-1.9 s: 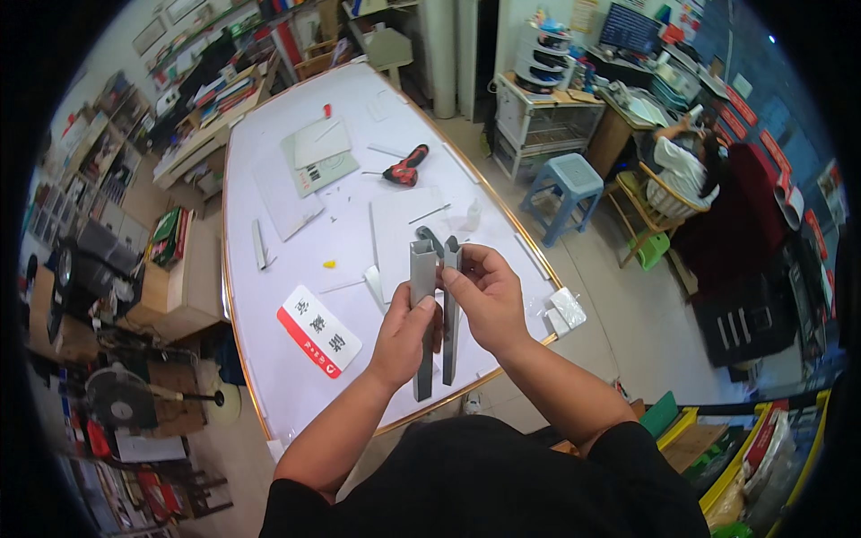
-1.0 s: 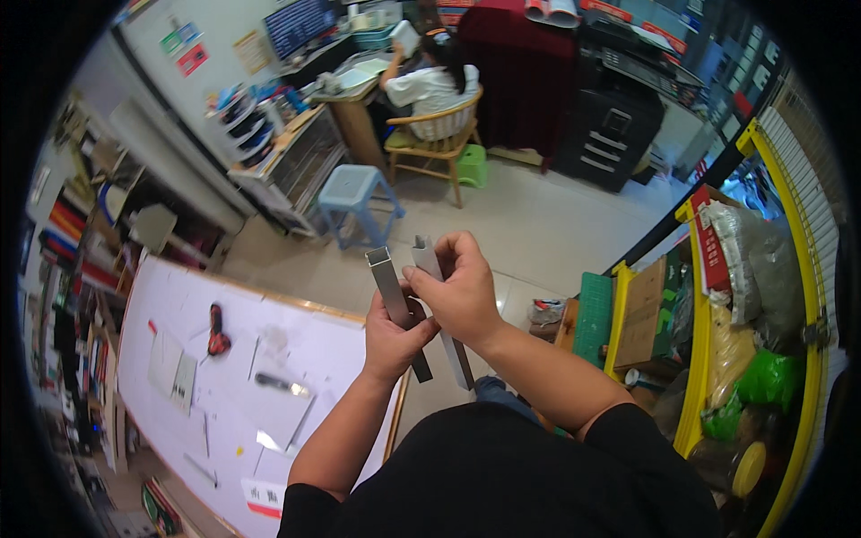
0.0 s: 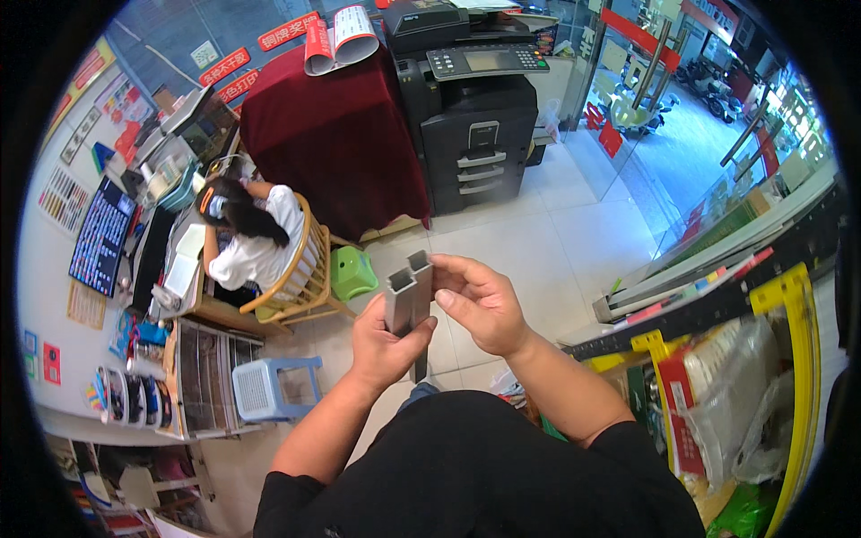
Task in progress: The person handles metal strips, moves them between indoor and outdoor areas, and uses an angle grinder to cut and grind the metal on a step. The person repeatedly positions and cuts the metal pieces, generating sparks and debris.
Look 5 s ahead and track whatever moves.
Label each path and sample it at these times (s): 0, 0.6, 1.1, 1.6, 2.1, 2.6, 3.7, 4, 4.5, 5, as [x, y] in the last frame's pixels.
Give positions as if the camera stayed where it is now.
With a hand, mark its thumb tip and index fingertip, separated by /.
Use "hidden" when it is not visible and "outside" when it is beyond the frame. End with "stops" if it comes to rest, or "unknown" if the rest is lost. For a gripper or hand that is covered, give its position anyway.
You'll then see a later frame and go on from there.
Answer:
aluminum rectangular tube: [401, 307] [485, 163] [587, 117] [656, 113] [619, 139] hidden [644, 141] [638, 144] [639, 95] [641, 67]
aluminum rectangular tube: [421, 303] [513, 153] [611, 109] [675, 112] [692, 133] [681, 113] [674, 96] [652, 88] [639, 76] [643, 69]
left hand: [429, 324]/[416, 314] [503, 182]/[506, 163] [598, 130]/[600, 123] [659, 122]/[665, 123] [625, 143]/[613, 142] [622, 156]/[610, 158] [646, 139]/[640, 141] [637, 141]/[635, 143] [643, 95]/[638, 95] [645, 67]/[636, 67]
right hand: [441, 298]/[426, 257] [543, 141]/[541, 127] [633, 106]/[629, 102] [697, 121]/[691, 117] [703, 130]/[702, 134] [693, 110]/[690, 113] [681, 92]/[680, 94] [659, 84]/[658, 85] [632, 68]/[631, 70] [635, 63]/[635, 66]

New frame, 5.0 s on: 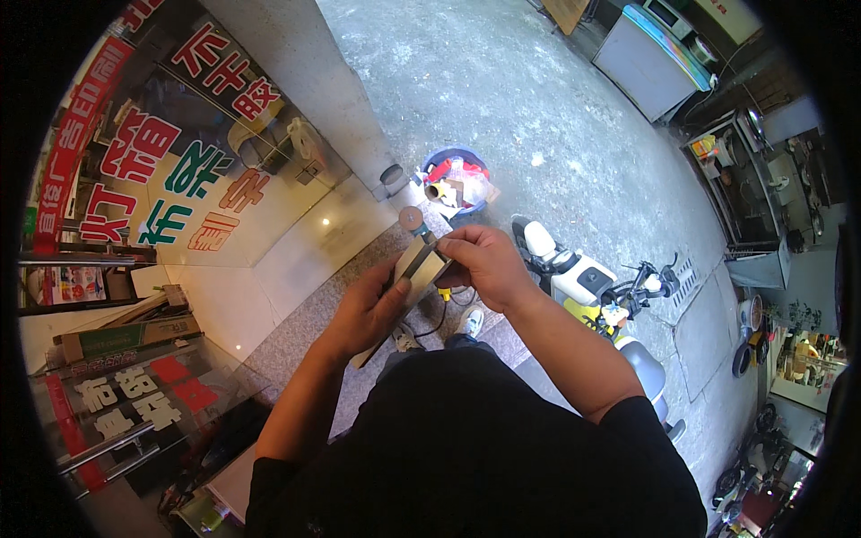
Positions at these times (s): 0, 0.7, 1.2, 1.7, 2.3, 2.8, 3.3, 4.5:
aluminum rectangular tube: [402, 273] [377, 269] [359, 262] [298, 330] [164, 399] [107, 389] [74, 328] [84, 229]
aluminum rectangular tube: [416, 288] [389, 274] [373, 271] [311, 310] [157, 382] [109, 380] [74, 318] [85, 223]
left hand: [421, 296]/[414, 252] [388, 316]/[368, 244] [375, 316]/[339, 244] [327, 350]/[306, 334] [168, 395]/[165, 393] [105, 374]/[108, 374] [73, 314]/[74, 315] [84, 216]/[87, 217]
right hand: [441, 239]/[431, 245] [398, 283]/[395, 226] [381, 278]/[375, 228] [317, 292]/[305, 264] [138, 371]/[132, 349] [167, 278]/[174, 272] [177, 251]/[185, 243] [165, 200]/[175, 199]

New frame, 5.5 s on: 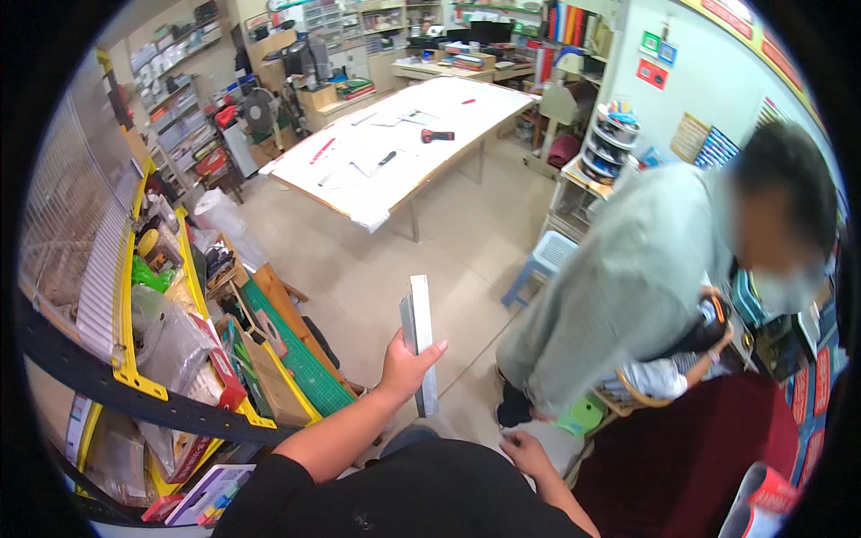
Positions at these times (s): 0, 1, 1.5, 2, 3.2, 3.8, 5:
aluminum rectangular tube: [410, 347] [327, 181] [278, 177] [270, 156] [325, 140] stops
aluminum rectangular tube: [424, 344] [335, 180] [306, 160] [343, 141] stops
left hand: [444, 347]/[428, 338] [342, 172]/[336, 178] [286, 168]/[280, 173] [278, 153]/[275, 154] [331, 137]/[331, 139] stops
right hand: [501, 450]/[505, 443] [345, 208]/[354, 200] [314, 173]/[319, 173] [350, 148]/[355, 147] [355, 138]/[358, 137] stops

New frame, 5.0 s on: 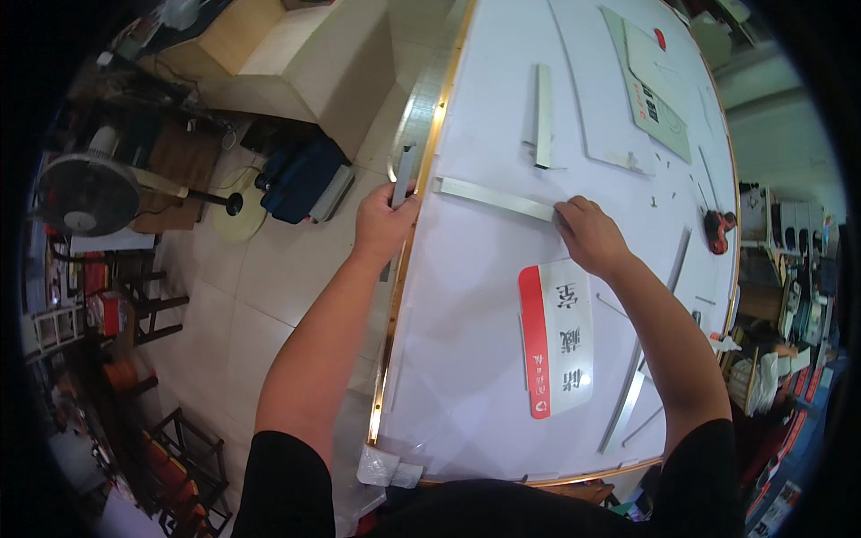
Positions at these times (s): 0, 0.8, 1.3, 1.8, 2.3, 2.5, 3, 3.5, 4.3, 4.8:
aluminum rectangular tube: [397, 208] [394, 206] [392, 201] [319, 334] [570, 430] [608, 439] [691, 483] [720, 499] [719, 508] [668, 531]
aluminum rectangular tube: [498, 200] [485, 195] [487, 194] [525, 186] [600, 398] [629, 440] [691, 483] [719, 503] [715, 511] [665, 533]
left hand: [418, 197]/[413, 188] [417, 203]/[406, 188] [417, 206]/[402, 198] [345, 309]/[332, 287] [582, 420]/[584, 401] [625, 431]/[628, 412] [710, 482]/[714, 472] [726, 507]/[726, 502] [719, 517]/[716, 515] [682, 483]/[684, 479]
right hand: [563, 226]/[557, 210] [554, 224]/[544, 205] [558, 225]/[547, 204] [579, 228]/[574, 217] [592, 457]/[595, 438] [605, 486]/[616, 464] [664, 502]/[660, 487] [697, 512]/[693, 509] [711, 504]/[708, 500] [634, 536]/[628, 534]

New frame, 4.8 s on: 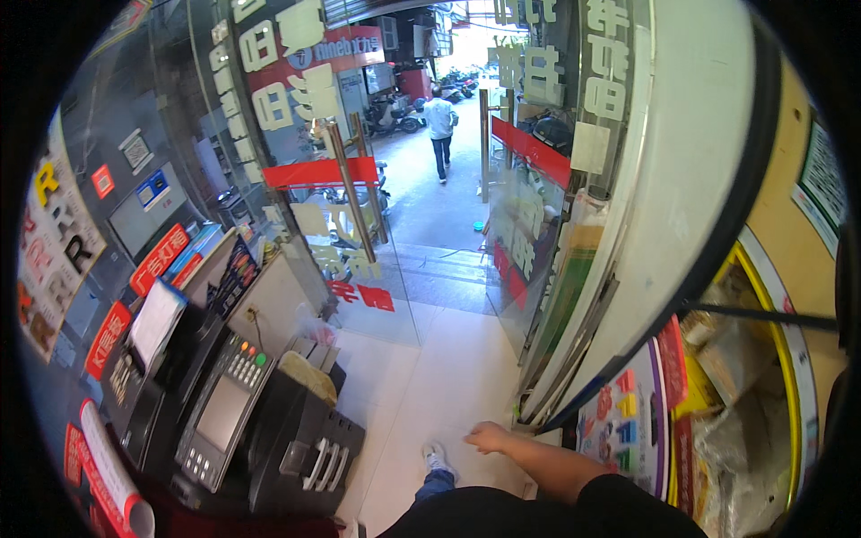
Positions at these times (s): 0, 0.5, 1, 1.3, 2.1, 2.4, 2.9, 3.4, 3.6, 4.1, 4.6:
aluminum rectangular tube: [378, 447] [391, 350] [461, 248] [455, 233] [370, 245] [383, 232] [372, 228] [369, 227] [373, 219] [365, 236] [366, 239]
aluminum rectangular tube: [383, 441] [395, 348] [465, 245] [456, 230] [373, 245] [387, 232] [376, 228] [372, 227] [376, 220] [368, 236] [369, 239]
left hand: [363, 527]/[357, 529] [387, 363]/[381, 363] [456, 257]/[454, 257] [448, 241]/[446, 243] [374, 250]/[369, 253] [382, 237]/[378, 240] [372, 233]/[368, 236] [370, 228]/[366, 233] [374, 222]/[370, 226] [366, 237]/[360, 241] [365, 241]/[359, 245]
right hand: [464, 443]/[474, 444] [552, 420]/[558, 424] [510, 327]/[515, 332] [500, 285]/[502, 290] [480, 241]/[483, 246] [478, 240]/[482, 245] [456, 223]/[460, 227] [472, 237]/[476, 240] [463, 230]/[466, 233] [468, 253]/[474, 256] [458, 244]/[461, 247]

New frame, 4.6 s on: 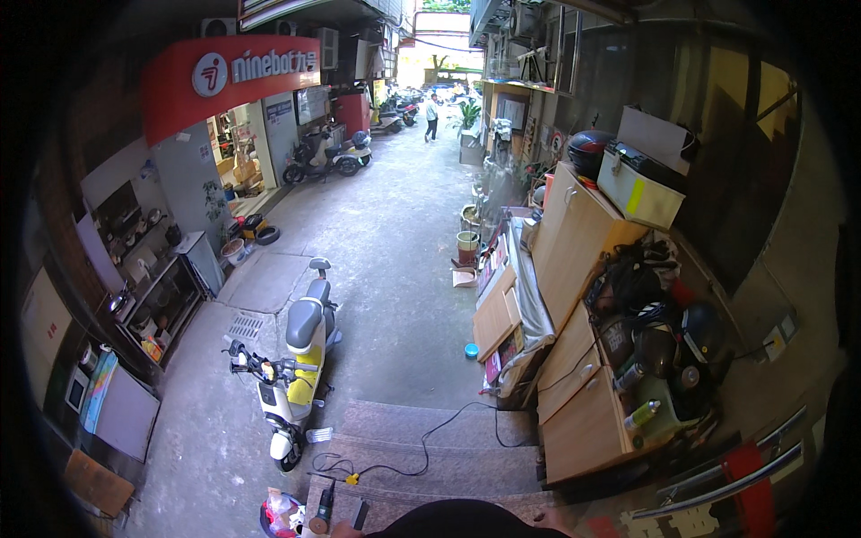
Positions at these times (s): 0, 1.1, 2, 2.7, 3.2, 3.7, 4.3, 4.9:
aluminum rectangular tube: [358, 515] [349, 518] [327, 442] [383, 395] [395, 361] [391, 348] [390, 352] [389, 356]
aluminum rectangular tube: [363, 515] [356, 516] [331, 432] [385, 389] [399, 354] [397, 340] [395, 344] [393, 347]
left hand: [361, 527]/[351, 527] [357, 518]/[357, 521] [314, 422]/[318, 419] [367, 381]/[370, 380] [383, 345]/[388, 341] [402, 334]/[401, 328] [396, 336]/[395, 330] [386, 338]/[387, 332]
right hand: [532, 523]/[534, 519] [553, 526]/[553, 523] [509, 418]/[513, 420] [422, 405]/[405, 400] [436, 388]/[421, 381] [442, 377]/[432, 370] [447, 374]/[432, 362] [445, 373]/[428, 360]

